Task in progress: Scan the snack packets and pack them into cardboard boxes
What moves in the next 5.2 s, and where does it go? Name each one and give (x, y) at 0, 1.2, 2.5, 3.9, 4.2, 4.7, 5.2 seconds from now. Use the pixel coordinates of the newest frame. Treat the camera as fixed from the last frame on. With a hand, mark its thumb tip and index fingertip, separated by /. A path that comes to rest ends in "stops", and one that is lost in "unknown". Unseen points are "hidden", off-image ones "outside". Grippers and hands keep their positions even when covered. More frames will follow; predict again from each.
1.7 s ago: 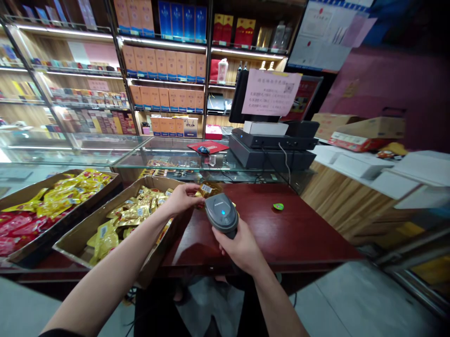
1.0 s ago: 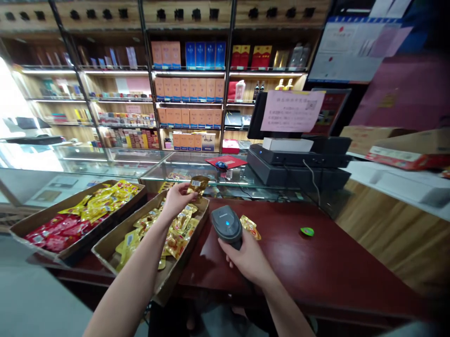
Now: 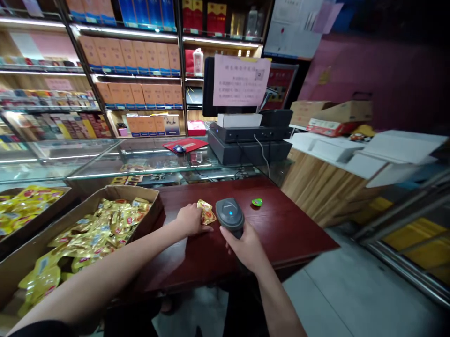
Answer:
gray handheld barcode scanner: (230, 217) (195, 224) (163, 222) (230, 222) (214, 227) (185, 226) (185, 226)
small gold snack packet: (205, 208) (184, 198) (96, 189) hidden hidden hidden hidden
small gold snack packet: (210, 218) (210, 218) (210, 218) (210, 218) (186, 216) (171, 202) (169, 206)
left hand: (210, 229)/(202, 215) (188, 210)/(187, 205) (102, 205)/(106, 196) (196, 210)/(203, 211) (184, 222)/(183, 211) (183, 211)/(174, 201) (184, 211)/(178, 201)
right hand: (221, 226)/(225, 225) (188, 237)/(191, 231) (152, 239)/(160, 234) (222, 233)/(227, 233) (206, 239)/(210, 236) (175, 240)/(180, 235) (175, 239)/(181, 236)

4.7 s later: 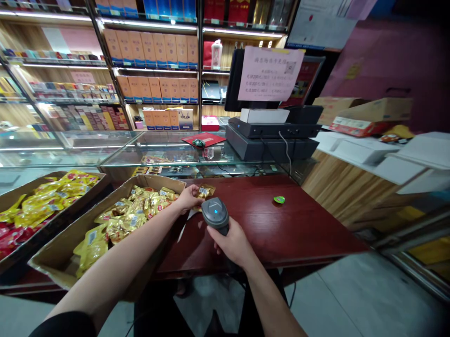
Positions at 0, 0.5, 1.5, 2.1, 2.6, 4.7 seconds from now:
gray handheld barcode scanner: (216, 215) (217, 216) (213, 209) (163, 242) (169, 271) (274, 191)
shallow cardboard box: (112, 232) (112, 232) (112, 232) (112, 232) (112, 232) (214, 190)
small gold snack packet: (206, 192) (204, 195) (190, 176) hidden hidden hidden
left hand: (209, 203)/(200, 193) (210, 203)/(204, 193) (194, 186)/(186, 177) (182, 250)/(188, 236) (193, 279)/(189, 253) (184, 185)/(180, 177)
right hand: (208, 227)/(211, 224) (209, 226)/(212, 224) (204, 221)/(209, 219) (177, 281)/(166, 237) (210, 250)/(200, 230) (267, 193)/(265, 193)

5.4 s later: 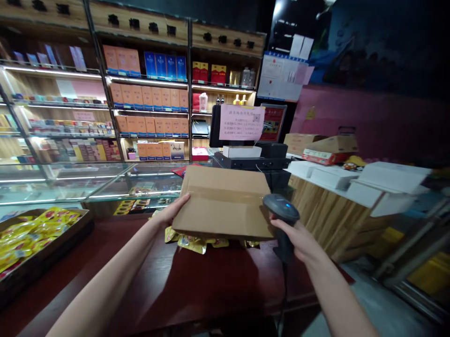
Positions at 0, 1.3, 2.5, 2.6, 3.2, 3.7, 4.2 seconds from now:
gray handheld barcode scanner: hidden hidden (310, 293) (313, 295) (325, 319) outside outside
shallow cardboard box: (225, 203) (123, 252) (165, 245) (164, 245) (153, 246) stops
left hand: (189, 194)/(193, 199) (95, 291)/(106, 278) (144, 282)/(159, 270) unknown

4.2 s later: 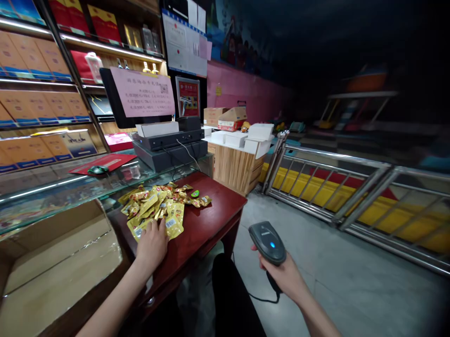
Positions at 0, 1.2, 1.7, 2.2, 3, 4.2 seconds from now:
gray handheld barcode scanner: (268, 245) (161, 222) (157, 218) (155, 207) hidden (189, 197)
long yellow snack packet: (163, 227) (140, 202) (139, 205) (128, 201) (45, 292) (45, 292)
left hand: (165, 233)/(164, 219) (131, 207)/(133, 204) (131, 208)/(132, 205) (119, 204)/(119, 202) (104, 214)/(100, 214) (177, 226)/(175, 206)
right hand: (259, 253)/(253, 249) (151, 236)/(153, 236) (149, 232)/(151, 236) (143, 220)/(150, 222) unknown

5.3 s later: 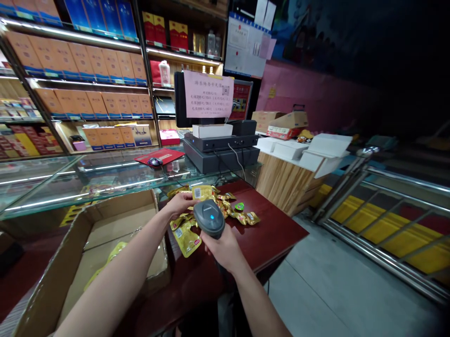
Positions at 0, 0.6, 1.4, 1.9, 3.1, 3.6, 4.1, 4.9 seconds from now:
gray handheld barcode scanner: (210, 220) (210, 218) (220, 224) (193, 232) (226, 236) (234, 247) (224, 253) (194, 253)
long yellow snack packet: (202, 194) (201, 191) (197, 183) (121, 211) (79, 280) stops
long yellow snack packet: (187, 240) (187, 240) (187, 240) (187, 240) (189, 237) (188, 248) (188, 237) (180, 225)
left hand: (204, 203)/(203, 200) (204, 200)/(203, 198) (200, 193)/(197, 190) (117, 215)/(120, 206) (186, 251)/(179, 241) (180, 259)/(171, 253) (196, 240)/(188, 231) (183, 235)/(179, 227)
right hand: (202, 235)/(205, 241) (201, 232)/(203, 237) (207, 238)/(209, 242) (178, 251)/(184, 255) (214, 249)/(218, 253) (221, 262)/(227, 266) (212, 268)/(217, 270) (185, 271)/(188, 270)

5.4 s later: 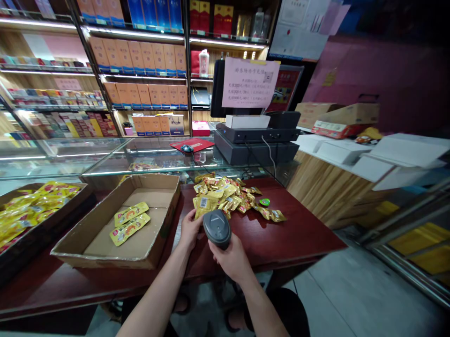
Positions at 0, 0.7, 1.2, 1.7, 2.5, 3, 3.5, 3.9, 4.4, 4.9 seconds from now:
gray handheld barcode scanner: (217, 229) (229, 217) (271, 216) (249, 227) (215, 227) (217, 227) (220, 227) (208, 228) (241, 226) (244, 234)
long yellow snack packet: (205, 205) (121, 243) stops
long yellow snack packet: hidden hidden (213, 195) (214, 199) (194, 198) (195, 200) (181, 195) (127, 228) stops
long yellow snack packet: hidden hidden hidden hidden (195, 212) (195, 212) (195, 212) (195, 212) (209, 203) (203, 205)
left hand: (207, 214)/(204, 208) (138, 194)/(130, 188) (210, 194)/(216, 188) (209, 203)/(210, 193) (192, 205)/(187, 195) (192, 207)/(189, 197) (176, 202)/(172, 193) (127, 198)/(120, 191) (198, 201)/(205, 198) (200, 213)/(194, 206)
right hand: (207, 241)/(210, 241) (216, 226)/(222, 235) (258, 222)/(263, 229) (239, 234)/(240, 229) (205, 240)/(208, 238) unknown

